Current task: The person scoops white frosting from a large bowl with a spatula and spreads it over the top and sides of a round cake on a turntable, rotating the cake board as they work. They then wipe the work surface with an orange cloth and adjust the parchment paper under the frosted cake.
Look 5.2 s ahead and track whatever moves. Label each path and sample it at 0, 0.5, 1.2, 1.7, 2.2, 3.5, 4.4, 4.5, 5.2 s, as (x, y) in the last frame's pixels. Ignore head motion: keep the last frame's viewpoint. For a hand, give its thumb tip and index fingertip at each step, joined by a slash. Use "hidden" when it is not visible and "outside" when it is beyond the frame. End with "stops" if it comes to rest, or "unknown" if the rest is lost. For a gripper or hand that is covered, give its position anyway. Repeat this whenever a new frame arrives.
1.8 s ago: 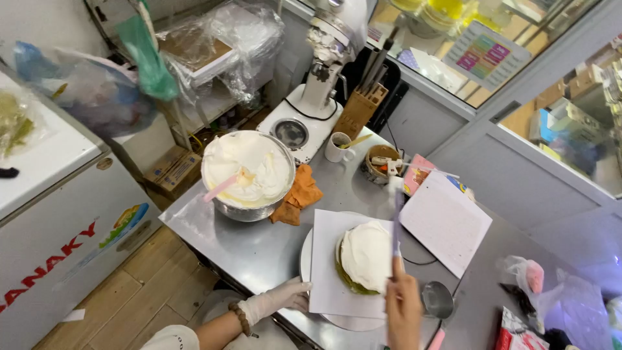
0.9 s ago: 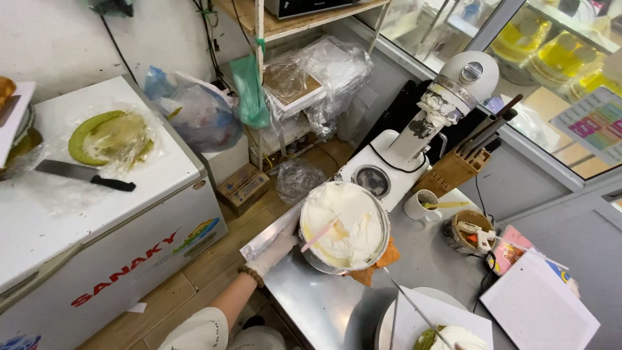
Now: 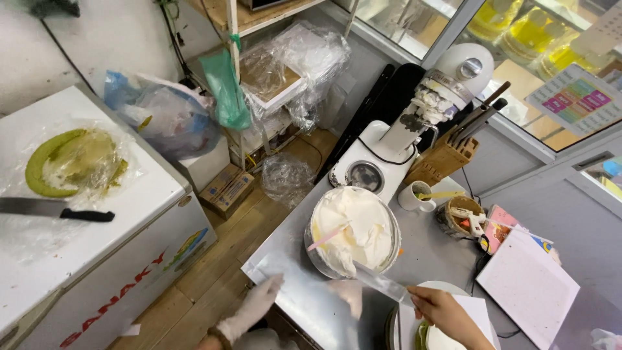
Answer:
pink-handled metal icing spatula: (398, 293) (484, 333) (454, 322) (451, 322) (454, 332) (396, 290) (459, 328) (460, 331) (464, 319)
round cake on square white board: (447, 333) (447, 333) (434, 345) (439, 349) (441, 345) (445, 347) (444, 340) (446, 342) (452, 348)
round white cake turntable: (437, 324) (437, 324) outside outside outside (430, 347) (430, 345) (431, 348) (435, 348)
left hand: (279, 289)/(284, 274) (359, 345)/(365, 327) outside outside (389, 323)/(384, 327) outside outside outside outside
right hand: (418, 298)/(409, 290) outside/(497, 339) (469, 342)/(469, 343) (465, 334)/(465, 331) (472, 343)/(470, 342) (400, 287)/(390, 287) (480, 349)/(471, 338) (480, 342)/(473, 333) (470, 322)/(468, 318)

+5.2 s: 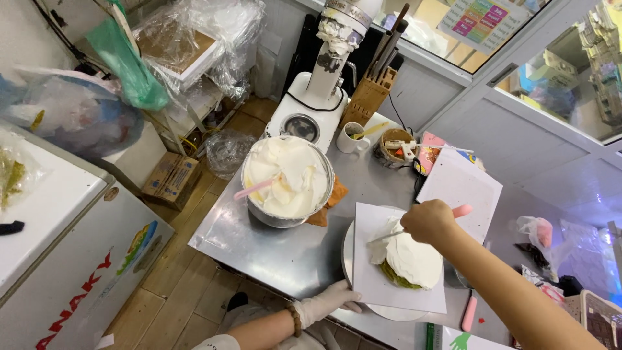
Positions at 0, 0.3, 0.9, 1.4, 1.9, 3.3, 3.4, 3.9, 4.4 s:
pink-handled metal icing spatula: (408, 229) (415, 246) (370, 201) (315, 221) (337, 210) (418, 260) (419, 262) (410, 244) (413, 264)
round cake on square white board: (404, 258) (405, 265) (415, 263) (405, 247) (410, 255) (410, 266) (410, 268) (407, 264) (403, 270)
round white cake turntable: (395, 264) (397, 270) (401, 270) (392, 255) (396, 258) (402, 270) (402, 275) (399, 274) (395, 272)
left hand: (359, 293)/(362, 288) (347, 270)/(348, 265) (354, 287)/(353, 285) (356, 287)/(354, 283) (355, 282)/(356, 280) (353, 282)/(354, 281) (359, 294)/(359, 291) (369, 317)/(371, 302) (354, 279)/(350, 269)
right hand: (413, 230)/(411, 228) (426, 255)/(422, 252) (391, 210)/(381, 203) (322, 221)/(318, 216) (354, 216)/(349, 214) (435, 267)/(431, 264) (434, 265)/(430, 262) (422, 249)/(414, 246) (425, 268)/(422, 269)

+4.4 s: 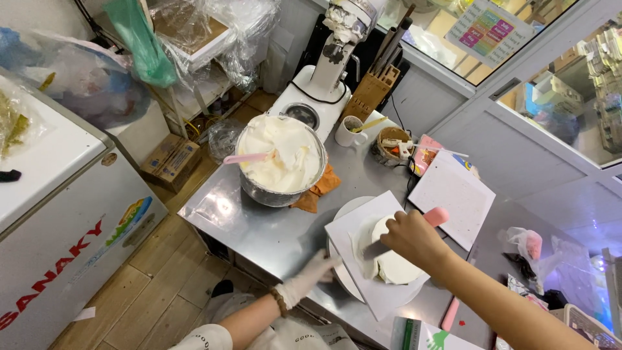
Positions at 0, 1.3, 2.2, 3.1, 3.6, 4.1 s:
pink-handled metal icing spatula: (392, 240) (321, 178) (391, 241) (386, 220) (384, 246) (379, 237)
left hand: (337, 257)/(335, 249) (340, 268)/(339, 265) (328, 242)/(334, 244) (341, 273)/(343, 275) (329, 243)/(333, 245) (350, 288)/(351, 283)
right hand: (403, 245)/(400, 246) (334, 176)/(325, 170) (413, 250)/(401, 242) (397, 221)/(399, 225) (399, 250)/(397, 249) (391, 241)/(388, 239)

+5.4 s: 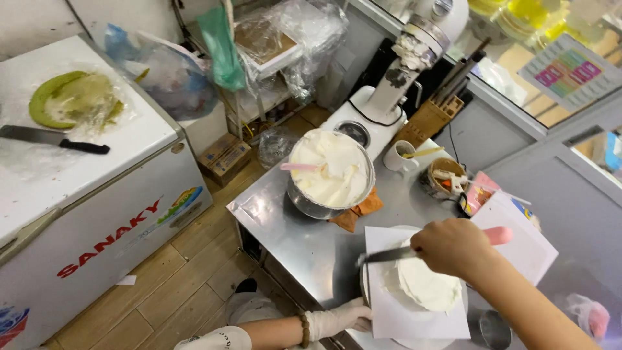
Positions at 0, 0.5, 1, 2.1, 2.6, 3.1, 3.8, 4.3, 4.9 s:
pink-handled metal icing spatula: (416, 251) (369, 192) (386, 213) (416, 272) (410, 276) (420, 247) (407, 280) (410, 271) (419, 277)
round cake on square white board: (421, 281) (425, 276) (428, 271) (412, 286) (409, 284) (412, 289) (406, 281) (407, 271) (410, 275)
round white cake turntable: (412, 288) (413, 279) (413, 273) (405, 280) (401, 278) (403, 285) (402, 281) stops
right hand: (428, 250)/(427, 251) (387, 188)/(375, 187) (400, 215)/(394, 219) (432, 280)/(427, 275) (424, 275)/(426, 276) (428, 252)/(426, 253) (418, 279)/(421, 284) (424, 275)/(427, 281) (437, 283)/(439, 289)

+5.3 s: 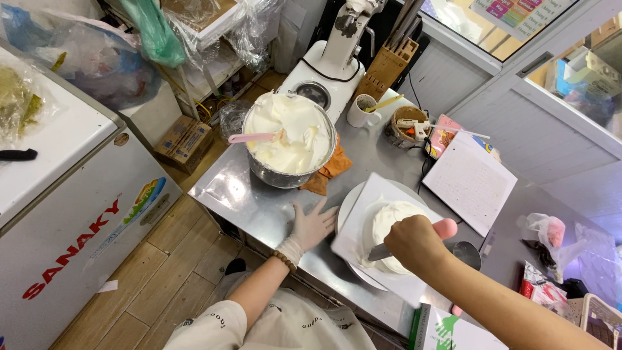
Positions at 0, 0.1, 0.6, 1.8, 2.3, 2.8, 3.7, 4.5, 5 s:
pink-handled metal icing spatula: (398, 246) (395, 245) (387, 233) (397, 202) (397, 220) (397, 239) (390, 233) (405, 231) (399, 244)
round cake on square white board: (394, 237) (392, 236) (385, 227) (398, 230) (394, 234) (392, 238) (391, 235) (398, 233) (394, 230)
left hand: (300, 201)/(335, 208) (311, 212)/(345, 231) (301, 208)/(340, 224) (305, 215)/(341, 240) (305, 217)/(341, 232) (307, 226)/(345, 243) (316, 223)/(353, 243) (319, 212)/(351, 224) (321, 214)/(357, 234)
right hand: (417, 245)/(420, 252) (413, 246)/(415, 252) (403, 234)/(404, 238) (410, 203)/(409, 203) (411, 227)/(411, 227) (410, 237)/(414, 235) (402, 233)/(403, 232) (420, 230)/(414, 230) (412, 246)/(410, 247)

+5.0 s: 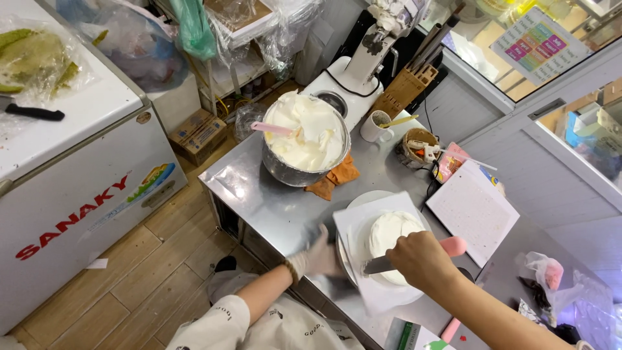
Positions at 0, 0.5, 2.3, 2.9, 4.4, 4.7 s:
pink-handled metal icing spatula: (398, 260) (403, 254) (414, 314) (405, 303) (421, 276) (402, 274)
round cake on square white board: (393, 249) (390, 242) (381, 251) (393, 254) (382, 249) (381, 245)
round white cake turntable: (386, 248) (385, 254) (372, 250) (380, 253) stops
left hand: (323, 222)/(355, 247) (327, 253)/(339, 235) (305, 237)/(332, 263) (304, 236)/(337, 261) (286, 220)/(321, 233) (299, 229)/(328, 257)
right hand: (410, 263)/(408, 264) (414, 252)/(416, 258) (403, 341)/(416, 328) (396, 329)/(405, 316) (422, 302)/(426, 287) (409, 304)/(406, 289)

